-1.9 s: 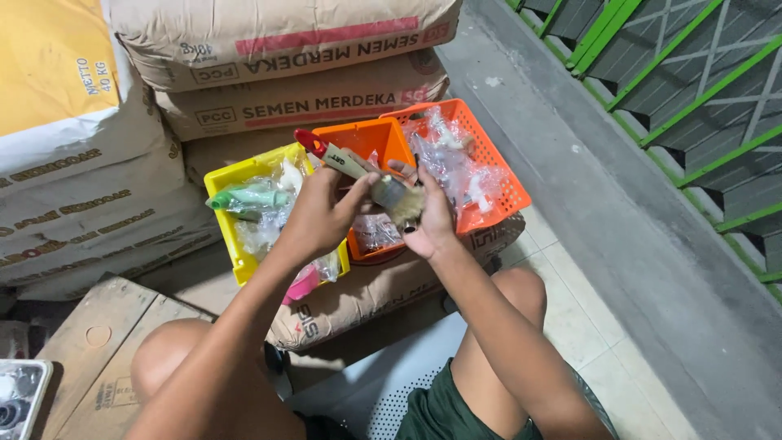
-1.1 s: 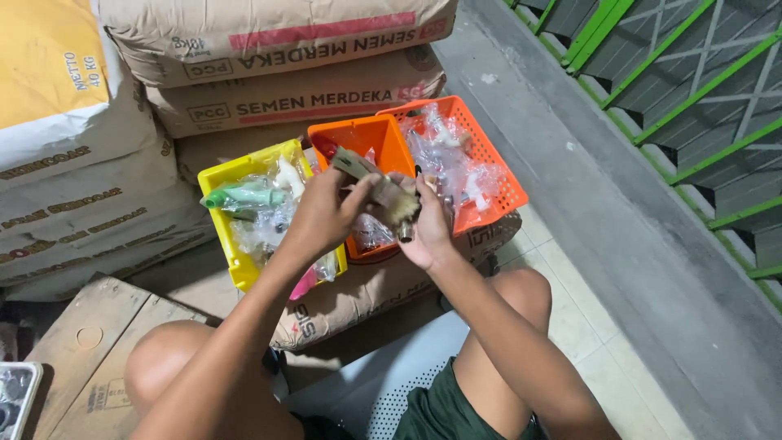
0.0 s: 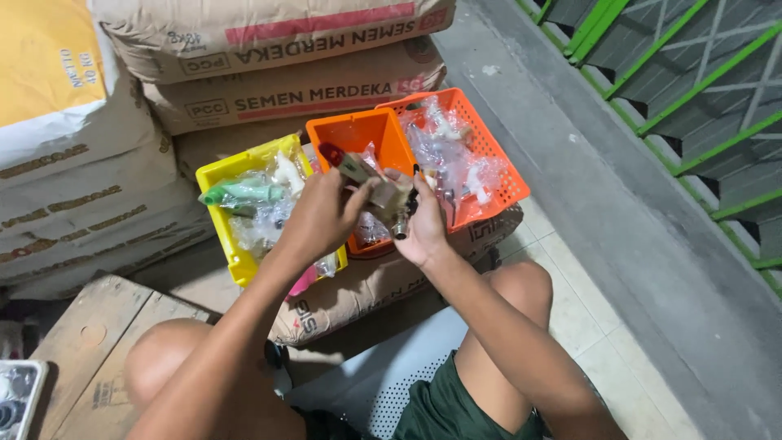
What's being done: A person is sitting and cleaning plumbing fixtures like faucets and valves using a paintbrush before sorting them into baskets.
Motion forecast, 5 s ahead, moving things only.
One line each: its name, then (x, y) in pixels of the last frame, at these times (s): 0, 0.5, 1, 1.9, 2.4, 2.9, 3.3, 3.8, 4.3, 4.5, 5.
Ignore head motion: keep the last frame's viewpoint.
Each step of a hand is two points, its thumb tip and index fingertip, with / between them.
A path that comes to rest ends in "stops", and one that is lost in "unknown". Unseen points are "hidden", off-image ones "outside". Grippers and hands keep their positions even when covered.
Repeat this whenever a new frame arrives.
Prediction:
paintbrush with red-tipped cream handle: (365, 178) (353, 169) (360, 176) (326, 150) (342, 124) (315, 159) (329, 168) (368, 187) (331, 177) (328, 184) (328, 183)
metal faucet with black lever: (402, 218) (399, 216) (413, 212) (389, 202) (396, 199) (396, 192) (403, 183) (415, 206) (401, 198) (399, 203) (390, 211)
left hand: (372, 185)/(372, 184) (366, 178)/(369, 173) (370, 183)/(374, 176) (343, 145)/(346, 139) (362, 129)/(366, 124) (326, 154)/(335, 152) (342, 163)/(347, 165) (379, 188)/(382, 187) (351, 181)/(356, 178) (343, 183)/(351, 182) (340, 179)/(345, 175)
right hand: (416, 175)/(386, 172) (418, 174)/(383, 169) (429, 165)/(395, 159) (394, 173)/(385, 161) (397, 170)/(397, 164) (396, 166)/(382, 155) (409, 141)/(380, 136) (419, 157)/(391, 154) (410, 156)/(380, 151) (410, 159)/(381, 153) (396, 168)/(377, 157)

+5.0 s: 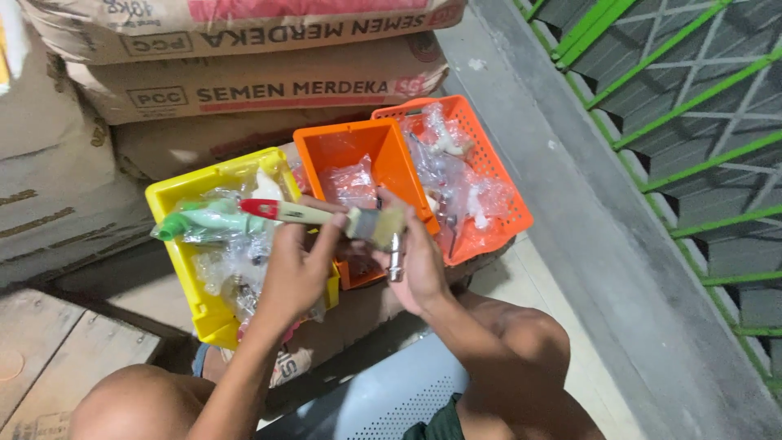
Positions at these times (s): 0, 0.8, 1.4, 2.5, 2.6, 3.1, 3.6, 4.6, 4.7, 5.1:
paintbrush with red-tipped cream handle: (324, 218) (323, 209) (319, 204) (335, 218) (306, 205) (322, 199) (306, 191) (297, 185) (288, 189) (278, 186)
metal faucet with black lever: (396, 252) (398, 235) (401, 238) (401, 224) (401, 218) (410, 202) (420, 198) (388, 210) (388, 201) (392, 194)
left hand: (339, 215)/(345, 207) (344, 207)/(352, 203) (337, 205)/(342, 203) (354, 222)/(359, 221) (331, 206)/(340, 204) (342, 196)/(350, 192) (326, 185)/(331, 182) (321, 184)/(330, 179) (312, 181)/(320, 175) (309, 178)/(315, 173)
right hand: (407, 204)/(381, 182) (420, 183)/(385, 162) (419, 185)/(382, 166) (412, 181)/(395, 168) (401, 180)/(401, 163) (403, 191)/(410, 150) (409, 187)/(405, 177) (395, 196)/(378, 163) (392, 195)/(389, 159) (383, 204)/(393, 170)

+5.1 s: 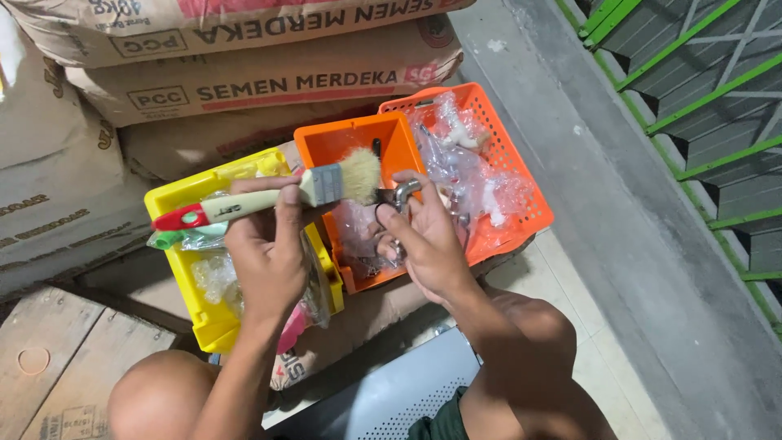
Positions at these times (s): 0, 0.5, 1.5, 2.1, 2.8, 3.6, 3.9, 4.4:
paintbrush with red-tipped cream handle: (270, 199) (303, 206) (341, 191) (311, 195) (338, 198) (451, 234) (437, 289) (470, 269)
metal faucet with black lever: (397, 199) (407, 203) (395, 226) (353, 222) (368, 226) (346, 223) (354, 214) (350, 230)
left hand: (303, 190)/(310, 184) (321, 198)/(330, 197) (373, 219)/(369, 189) (373, 216)/(355, 202) (384, 232)/(368, 197) (338, 196)/(354, 217) (338, 209)/(354, 212) (329, 212)/(356, 217)
right hand: (387, 211)/(398, 173) (397, 205)/(408, 176) (397, 195)/(394, 190) (369, 219)/(366, 205) (388, 222)/(385, 200) (386, 224)/(380, 209) (385, 285)/(372, 244) (435, 253)/(429, 214)

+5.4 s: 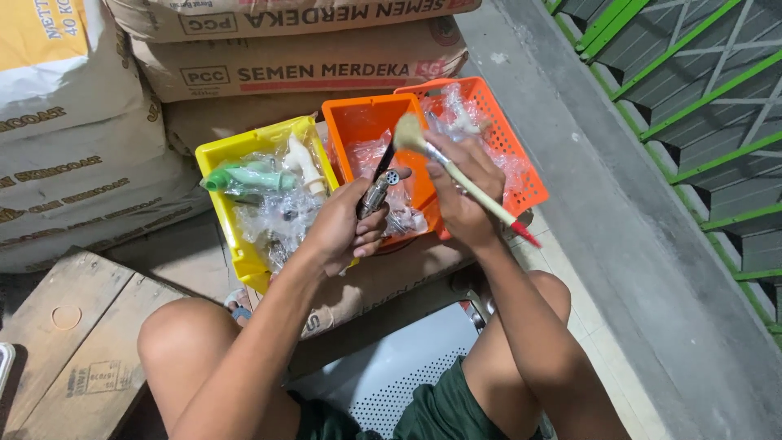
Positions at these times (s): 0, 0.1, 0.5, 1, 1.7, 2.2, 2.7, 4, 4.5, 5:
paintbrush with red-tipped cream handle: (464, 181) (465, 195) (464, 186) (444, 201) (410, 234) (421, 212) (438, 208) (420, 170) (404, 192) (389, 215)
metal faucet with black lever: (375, 192) (373, 191) (365, 186) (365, 180) (337, 187) (352, 188) (362, 186) (336, 156) stops
clear plastic bag: (390, 177) (390, 177) (390, 177) (390, 177) (390, 177) (390, 177) (390, 177) (390, 177) (377, 162) (375, 161)
left hand: (371, 170)/(384, 204) (367, 172)/(380, 206) (361, 162)/(381, 187) (359, 157)/(383, 176) (336, 160)/(366, 172) (343, 156)/(366, 160) (341, 155)/(378, 142) (335, 150)/(344, 136) stops
right hand: (427, 165)/(420, 139) (419, 176)/(411, 153) (440, 176)/(413, 163) (403, 196)/(387, 177) (379, 225)/(366, 197) (409, 198)/(403, 165) (412, 191)/(405, 161) (399, 196)/(425, 199) (371, 191)/(369, 189) (382, 165)/(381, 151)

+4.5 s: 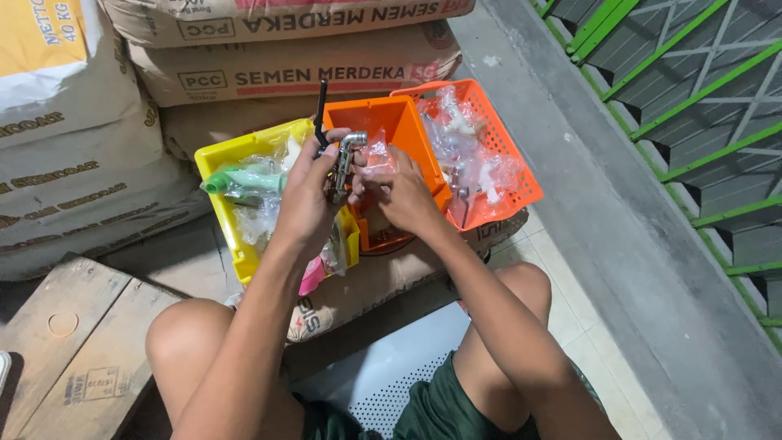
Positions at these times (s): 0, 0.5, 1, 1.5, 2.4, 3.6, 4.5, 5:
paintbrush with red-tipped cream handle: (406, 191) (393, 213) stops
metal faucet with black lever: (340, 159) (337, 157) (371, 156) (387, 170) (403, 151) (410, 192) (423, 169) (427, 174)
clear plastic bag: (378, 161) (374, 161) (404, 128) (438, 126) (396, 134) (420, 121) (430, 124) (417, 144)
left hand: (331, 149)/(345, 134) (330, 148)/(342, 132) (371, 154)/(379, 147) (375, 150)/(378, 141) (350, 144)/(359, 144) (373, 156)/(378, 140) (389, 170)/(387, 164) (386, 170)/(387, 178)
right hand: (370, 191)/(367, 189) (381, 166)/(379, 151) (427, 155)/(406, 137) (395, 162)/(396, 138) (428, 139)/(419, 133) (407, 206)/(402, 147) (416, 182)/(415, 155) (418, 179)/(417, 156)

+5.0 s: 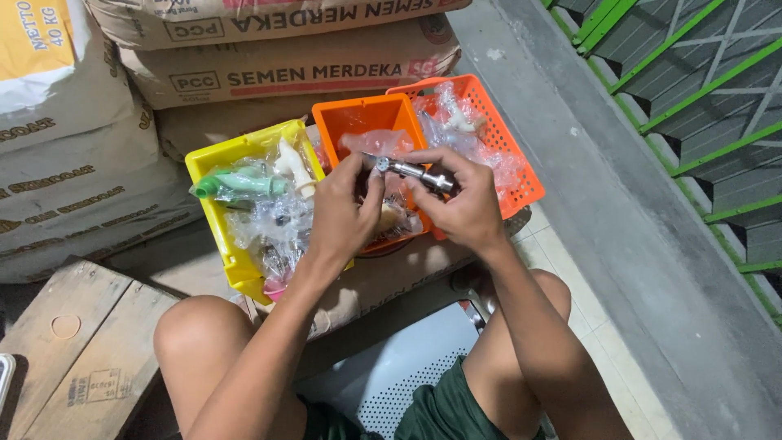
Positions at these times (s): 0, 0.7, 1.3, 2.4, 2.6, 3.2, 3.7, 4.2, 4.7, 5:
metal faucet with black lever: (418, 175) (404, 195) (399, 183) (418, 190) (419, 189) (388, 172) (379, 174) (392, 199) (387, 201) (370, 196)
clear plastic bag: (379, 152) (379, 170) (379, 143) (399, 201) (400, 197) (398, 179) (392, 182) (391, 186) (382, 186) (368, 175)
left hand: (377, 172)/(378, 179) (370, 163)/(370, 169) (374, 179)/(372, 165) (388, 181)/(397, 179) (388, 181)/(398, 179) (363, 170)/(370, 163) (359, 171)/(363, 168) (375, 173)/(383, 172) (359, 163)/(369, 161) (347, 154)/(354, 149)
right hand: (409, 181)/(407, 156) (399, 201)/(385, 184) (396, 188)/(401, 137) (410, 196)/(407, 158) (408, 196)/(403, 174) (421, 161)/(418, 148) (418, 154)/(417, 153) (400, 177)/(395, 160) (394, 177)/(387, 175) (376, 200)/(378, 171)

